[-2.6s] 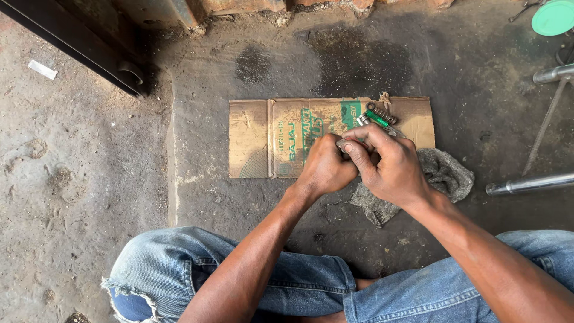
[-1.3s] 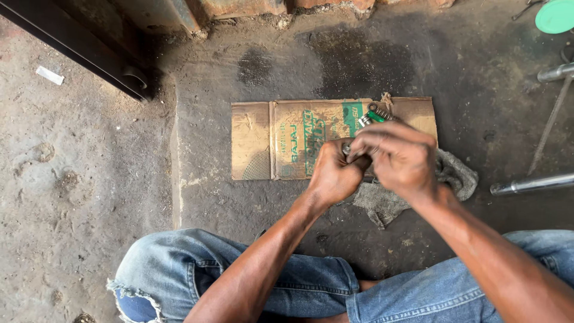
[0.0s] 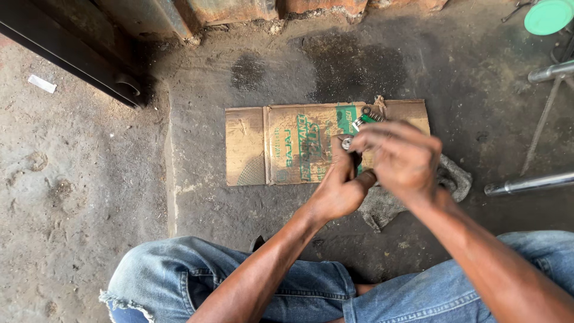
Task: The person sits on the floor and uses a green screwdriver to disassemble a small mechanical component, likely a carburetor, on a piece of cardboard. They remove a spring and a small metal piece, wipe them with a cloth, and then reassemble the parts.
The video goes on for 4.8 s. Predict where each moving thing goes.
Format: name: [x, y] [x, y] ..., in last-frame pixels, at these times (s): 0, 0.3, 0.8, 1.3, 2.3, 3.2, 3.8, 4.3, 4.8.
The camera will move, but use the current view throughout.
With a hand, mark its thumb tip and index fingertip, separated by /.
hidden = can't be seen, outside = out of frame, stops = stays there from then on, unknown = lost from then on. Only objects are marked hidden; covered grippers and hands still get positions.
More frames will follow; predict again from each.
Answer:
metal rod with round silver end: [347, 144] [348, 142] [349, 146] [354, 144] [352, 159] [349, 157] [357, 158] [346, 140] [353, 144]
small reddish piece of sandpaper: hidden hidden [385, 138] [368, 138] hidden hidden hidden [390, 126] [361, 147]
left hand: [371, 174]/[361, 139] [377, 178]/[356, 131] [375, 164]/[362, 141] [361, 155]/[358, 140] [365, 163]/[347, 166] [355, 161]/[341, 167] [362, 166]/[345, 169] [352, 148]/[349, 149] [344, 157]/[349, 147]
right hand: [376, 130]/[360, 133] [371, 137]/[358, 138] [389, 118]/[380, 111] [374, 130]/[374, 133] [361, 145]/[362, 150] [355, 141]/[360, 148] [359, 140]/[363, 146] [391, 113]/[391, 119] [362, 135]/[364, 136]

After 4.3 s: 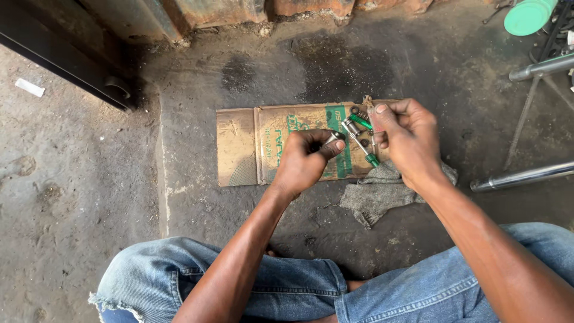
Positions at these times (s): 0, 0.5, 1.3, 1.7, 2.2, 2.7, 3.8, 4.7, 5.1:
metal rod with round silver end: [335, 136] [341, 140] [338, 148] [339, 146] [341, 142] [339, 148] hidden hidden [341, 139]
small reddish piece of sandpaper: [377, 122] [349, 143] hidden hidden hidden [352, 136] hidden hidden [357, 132]
left hand: [340, 145]/[338, 146] [333, 154]/[338, 144] [327, 159]/[337, 145] [327, 163]/[336, 145] [330, 158]/[334, 144] [326, 162]/[334, 148] [332, 145]/[337, 152] [343, 166]/[352, 162] [330, 152]/[335, 142]
right hand: [377, 110]/[378, 115] [350, 132]/[352, 133] [348, 137]/[349, 139] [349, 131]/[350, 132] [346, 133]/[349, 135] [354, 124]/[355, 129] [346, 139]/[350, 136] [357, 114]/[359, 116] [358, 122]/[357, 122]

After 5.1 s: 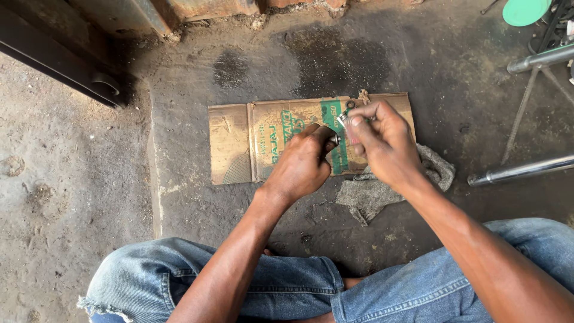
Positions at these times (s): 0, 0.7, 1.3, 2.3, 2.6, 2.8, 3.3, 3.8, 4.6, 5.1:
small reddish piece of sandpaper: [351, 132] [350, 144] [342, 147] [352, 135] [355, 132] [355, 128] hidden hidden [338, 143] hidden
left hand: [324, 152]/[329, 142] [332, 166]/[335, 154] [315, 142]/[324, 142] [328, 153]/[330, 166] [326, 141]/[334, 158] [326, 130]/[336, 149] [320, 156]/[323, 152] [321, 147]/[318, 146] [323, 132]/[332, 157] [327, 146]/[318, 148]
right hand: [352, 122]/[351, 121] [346, 118]/[351, 122] [341, 129]/[348, 132] [339, 133]/[345, 132] [356, 116]/[357, 116] [356, 118]/[355, 113] [338, 130]/[340, 131] [342, 132]/[343, 135] [337, 132]/[338, 129] [333, 136]/[334, 133]

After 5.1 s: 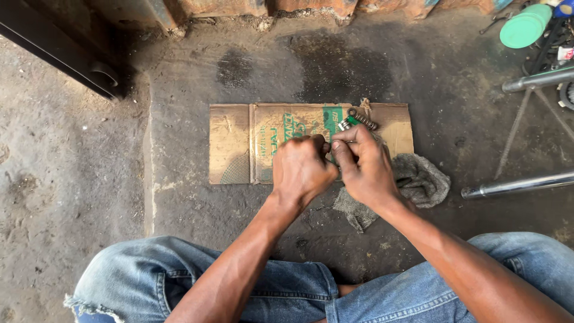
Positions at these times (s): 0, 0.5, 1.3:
left hand: [332, 151]/[324, 153] [336, 150]/[329, 152] [336, 166]/[333, 161]

